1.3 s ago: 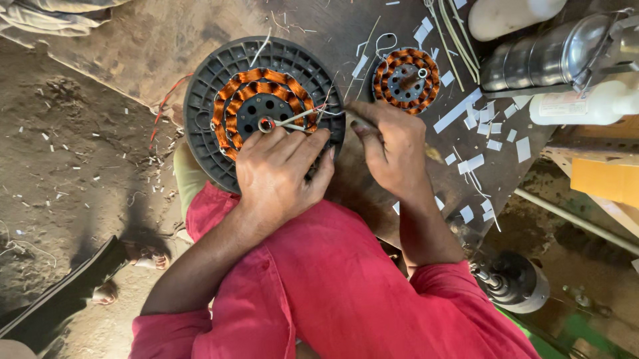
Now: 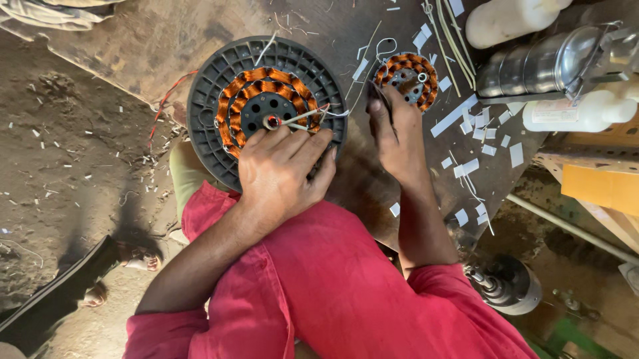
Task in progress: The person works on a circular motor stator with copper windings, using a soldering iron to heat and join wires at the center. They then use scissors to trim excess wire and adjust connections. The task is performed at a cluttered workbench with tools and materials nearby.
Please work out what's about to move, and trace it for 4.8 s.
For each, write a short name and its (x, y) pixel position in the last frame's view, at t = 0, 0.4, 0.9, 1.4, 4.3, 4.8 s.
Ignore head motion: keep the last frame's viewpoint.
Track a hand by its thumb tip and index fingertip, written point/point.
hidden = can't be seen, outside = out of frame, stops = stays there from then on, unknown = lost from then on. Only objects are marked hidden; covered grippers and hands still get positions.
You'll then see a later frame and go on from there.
copper-wound stator on black round base: (268, 114) (267, 118) (245, 119) (273, 127) (252, 94) (248, 91)
brass-handled scissors: (385, 110) (369, 166) stops
left hand: (330, 151)/(328, 134) (318, 172)/(312, 148) (196, 207)/(182, 196) (247, 203)/(187, 148) (182, 91)/(170, 55) (176, 90)/(165, 55)
right hand: (373, 104)/(372, 113) (358, 123)/(357, 114) (292, 37)/(298, 35) (283, 41)/(279, 42) unknown

